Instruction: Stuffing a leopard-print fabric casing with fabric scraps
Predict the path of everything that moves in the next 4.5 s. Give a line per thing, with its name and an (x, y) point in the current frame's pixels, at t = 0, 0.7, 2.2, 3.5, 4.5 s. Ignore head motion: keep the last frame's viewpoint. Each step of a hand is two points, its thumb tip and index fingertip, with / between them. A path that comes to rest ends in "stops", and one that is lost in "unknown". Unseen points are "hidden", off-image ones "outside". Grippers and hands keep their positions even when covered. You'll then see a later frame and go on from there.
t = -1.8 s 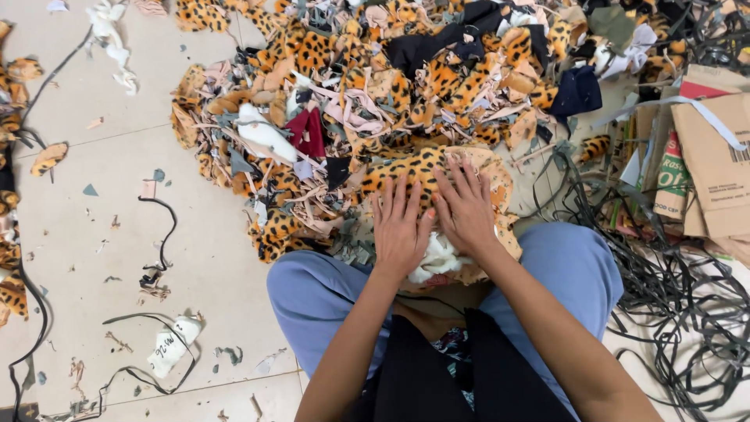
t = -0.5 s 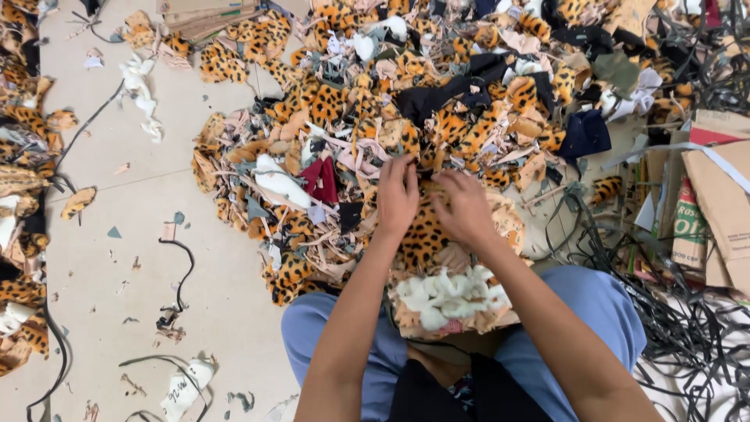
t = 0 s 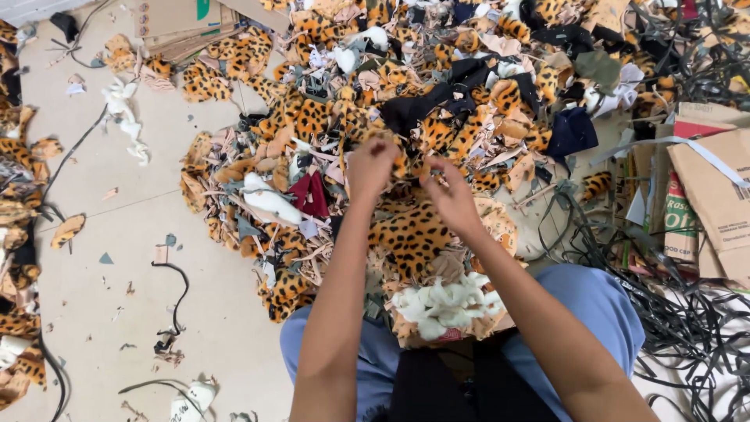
leopard-print fabric scrap: (404, 166) (436, 222) (455, 223) (445, 224) (445, 224)
left hand: (401, 150)/(401, 151) (412, 220)/(411, 216) (416, 240)/(419, 232) (451, 260)/(454, 238) (451, 217)/(454, 211)
right hand: (422, 179)/(423, 156) (462, 218)/(458, 212) (490, 214)/(498, 192) (455, 255)/(453, 230) (454, 219)/(455, 206)

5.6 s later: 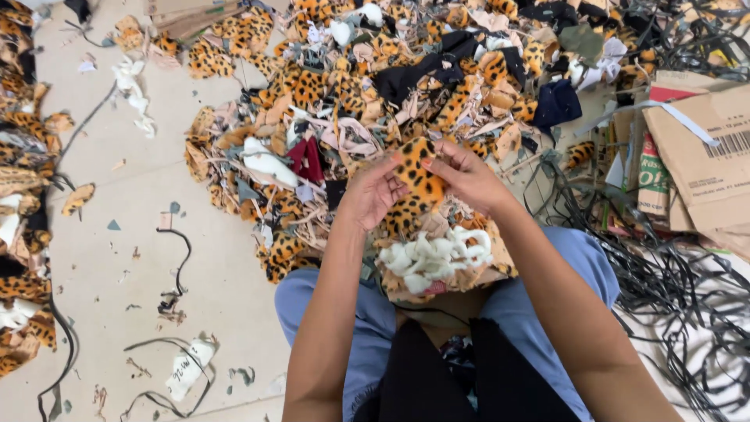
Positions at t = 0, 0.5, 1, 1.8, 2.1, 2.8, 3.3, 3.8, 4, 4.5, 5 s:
leopard-print fabric scrap: (420, 170) (448, 182) (452, 186) (435, 188) stops
leopard-print fabric scrap: (305, 87) (305, 87) (305, 87) (305, 87) (305, 87) (305, 87) (305, 87) (297, 84) (297, 84) (342, 178) (410, 241)
left hand: (400, 156)/(400, 162) (432, 217)/(436, 205) (448, 215)/(447, 208) (429, 216)/(433, 200) (430, 219)/(434, 202) (429, 218)/(432, 204) (343, 130)/(344, 125) (302, 88)/(299, 90) (299, 87)/(294, 83) (340, 153)/(354, 149) (407, 233)/(406, 229)
right hand: (420, 158)/(419, 154) (471, 194)/(484, 186) (478, 193)/(485, 190) (436, 220)/(436, 196) (438, 223)/(437, 199) (437, 223)/(436, 201) (373, 146)/(367, 136) (308, 88)/(318, 79) (299, 78)/(309, 72) (348, 159)/(355, 154) (414, 223)/(425, 215)

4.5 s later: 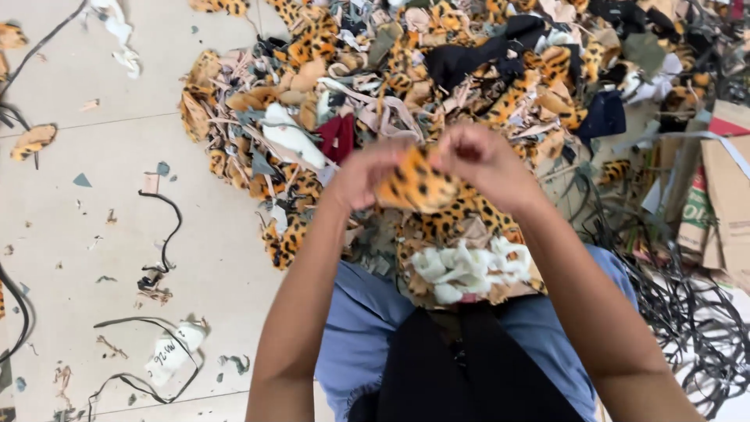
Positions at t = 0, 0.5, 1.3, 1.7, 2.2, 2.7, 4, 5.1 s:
leopard-print fabric scrap: (416, 184) (468, 261) (470, 261) (486, 257) stops
long leopard-print fabric strip: hidden hidden hidden hidden hidden hidden (477, 172) (467, 265)
left hand: (410, 150)/(419, 144) (457, 244)/(454, 238) (433, 237)/(435, 230) (470, 265)/(475, 245) (470, 259)/(472, 240) (460, 170)/(463, 164) (478, 206)/(469, 174) (418, 283)/(420, 281)
right hand: (430, 164)/(439, 159) (466, 233)/(479, 226) (477, 227)/(477, 223) (477, 240)/(476, 218) (474, 237)/(475, 217) (501, 179)/(501, 165) (524, 160)/(505, 169) (536, 251)/(537, 245)

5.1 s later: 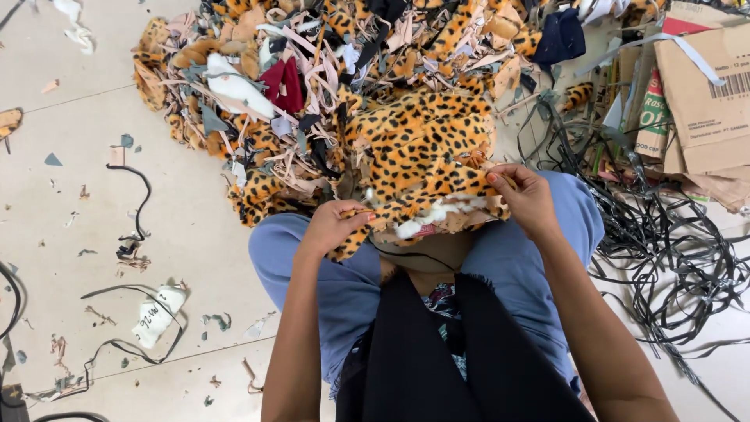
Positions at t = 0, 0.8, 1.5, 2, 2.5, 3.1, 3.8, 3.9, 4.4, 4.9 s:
long leopard-print fabric strip: (422, 196) (434, 183) (419, 201) (404, 201) (387, 207) (373, 207) (363, 205) (366, 206) (376, 205) (373, 210)
left hand: (372, 215)/(375, 215) (386, 200)/(385, 206) (387, 195)/(384, 197) (384, 196)/(380, 195) (372, 189)/(365, 187) (342, 226)/(325, 222) (272, 205)/(273, 200) (269, 201)/(269, 196) (356, 208)/(354, 190) (365, 220)/(339, 230)
right hand: (491, 176)/(493, 170) (513, 154)/(521, 145) (433, 187)/(448, 150) (401, 191)/(413, 148) (387, 187)/(395, 148) (378, 188)/(381, 152) stops

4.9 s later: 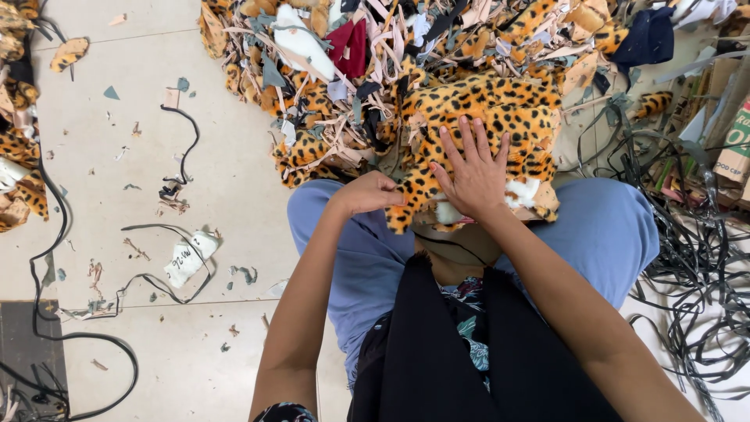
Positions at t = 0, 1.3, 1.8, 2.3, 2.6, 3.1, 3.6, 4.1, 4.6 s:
long leopard-print fabric strip: (420, 188) (442, 179) (440, 180) (444, 181) (443, 181) (442, 180) (465, 174) stops
left hand: (408, 197)/(381, 202) (420, 207)/(428, 191) (414, 205)/(414, 185) (429, 204)/(422, 186) (413, 198)/(410, 184) (417, 182)/(411, 177) (474, 180)/(477, 153) (483, 178)/(487, 151) (524, 55)/(529, 52)
right hand: (431, 162)/(439, 127) (444, 208)/(451, 199) (430, 212)/(435, 204) (442, 206)/(451, 197) (449, 204)/(457, 202) (448, 194)/(460, 159) (476, 157)/(488, 123) (484, 159)/(487, 131) (495, 153)/(498, 124)

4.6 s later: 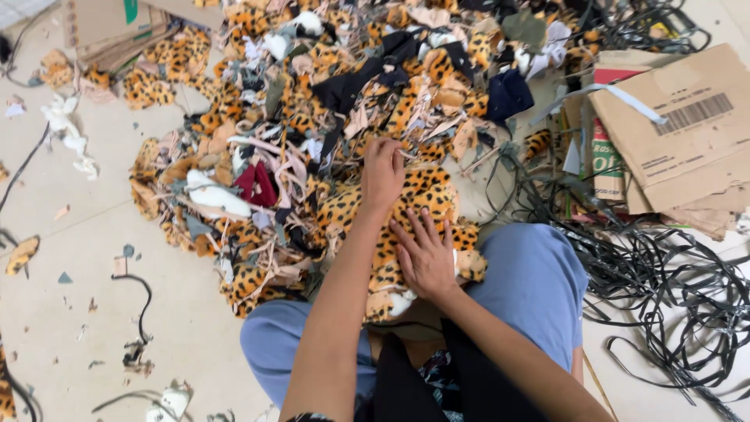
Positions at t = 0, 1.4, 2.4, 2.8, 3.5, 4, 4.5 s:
small leopard-print fabric scrap: hidden (391, 302) (381, 303) (382, 302) (350, 303) stops
left hand: (397, 153)/(402, 149) (372, 300)/(371, 295) (363, 302)/(357, 297) (357, 305)/(360, 303) (384, 267)/(384, 247) (390, 269)/(389, 249) (436, 242)/(425, 217)
right hand: (397, 246)/(390, 222) (403, 305)/(407, 299) (394, 299)/(402, 296) (402, 287)/(404, 281) (386, 252)/(385, 224) (393, 255)/(390, 229) (443, 177)/(441, 163)

